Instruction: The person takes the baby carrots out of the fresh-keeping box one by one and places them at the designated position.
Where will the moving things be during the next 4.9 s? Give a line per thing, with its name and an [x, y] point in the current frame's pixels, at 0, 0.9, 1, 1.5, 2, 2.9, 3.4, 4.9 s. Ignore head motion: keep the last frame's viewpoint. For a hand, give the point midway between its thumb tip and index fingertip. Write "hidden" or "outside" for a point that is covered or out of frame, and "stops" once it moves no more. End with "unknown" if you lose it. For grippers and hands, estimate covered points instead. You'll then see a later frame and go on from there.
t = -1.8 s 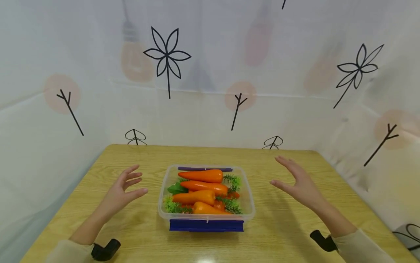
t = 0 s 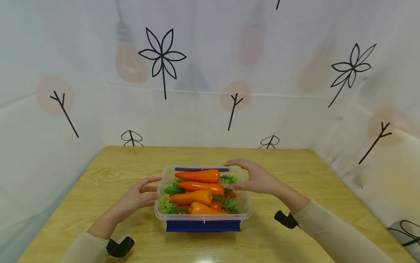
light orange carrot with green top: [192, 198] [192, 198] [192, 198] [192, 197] [194, 197] [222, 195] [236, 188] [263, 179]
right hand: [233, 177] [211, 188] [208, 190] [205, 202] [210, 198] [240, 197] [254, 192] [278, 185]

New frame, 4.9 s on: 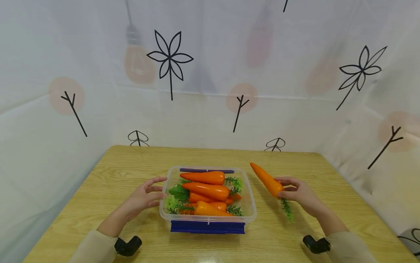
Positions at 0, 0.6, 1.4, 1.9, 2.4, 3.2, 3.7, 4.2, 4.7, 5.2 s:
orange carrot with green top: [205, 177] [205, 177] [205, 177] [205, 177] [205, 177] [205, 177] [205, 177] [195, 181] [191, 183] [193, 177]
right hand: [283, 187] [279, 192] [278, 182] [268, 173] [255, 168] [232, 167] [222, 172] [215, 179] [208, 185] [210, 180]

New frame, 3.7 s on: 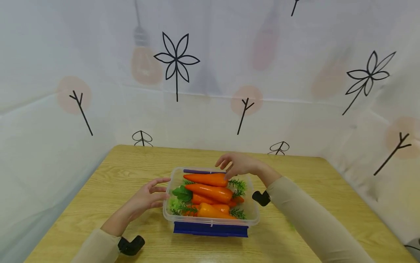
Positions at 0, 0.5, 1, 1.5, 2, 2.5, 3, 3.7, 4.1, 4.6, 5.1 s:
orange carrot with green top: [207, 179] [201, 182] [197, 185] [199, 179] [209, 171] [227, 172] [246, 174] [275, 178] [286, 181] [294, 184] [294, 187]
right hand: [226, 174] [219, 181] [212, 186] [214, 182] [224, 178] [239, 179] [257, 183] [284, 186] [294, 189] [302, 190] [301, 193]

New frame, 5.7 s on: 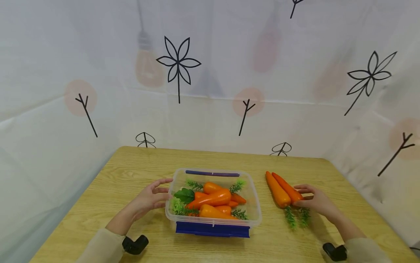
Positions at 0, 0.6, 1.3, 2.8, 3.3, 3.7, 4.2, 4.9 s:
orange carrot with green top: [288, 189] [280, 184] stops
orange carrot with green top: [211, 199] [211, 199] [211, 199] [211, 199] [211, 199] [211, 199] [208, 200] [207, 189]
right hand: [302, 197] [303, 187] [288, 176] [237, 173] [222, 185] [218, 196] [217, 201] [217, 191]

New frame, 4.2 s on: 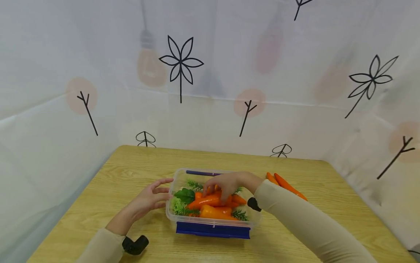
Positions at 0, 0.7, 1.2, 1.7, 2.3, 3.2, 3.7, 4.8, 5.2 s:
orange carrot with green top: [209, 200] [208, 190] [219, 182] [236, 182] [258, 185] [289, 184] [299, 182] [303, 188] [300, 190]
right hand: [218, 201] [218, 192] [228, 186] [244, 187] [265, 190] [297, 188] [308, 187] [311, 190] [307, 193]

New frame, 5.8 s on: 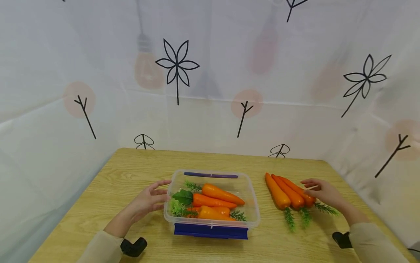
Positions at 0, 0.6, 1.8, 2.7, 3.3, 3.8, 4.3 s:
right hand: [309, 189] [302, 181] [264, 183] [235, 194] [218, 215] [212, 221] [213, 220]

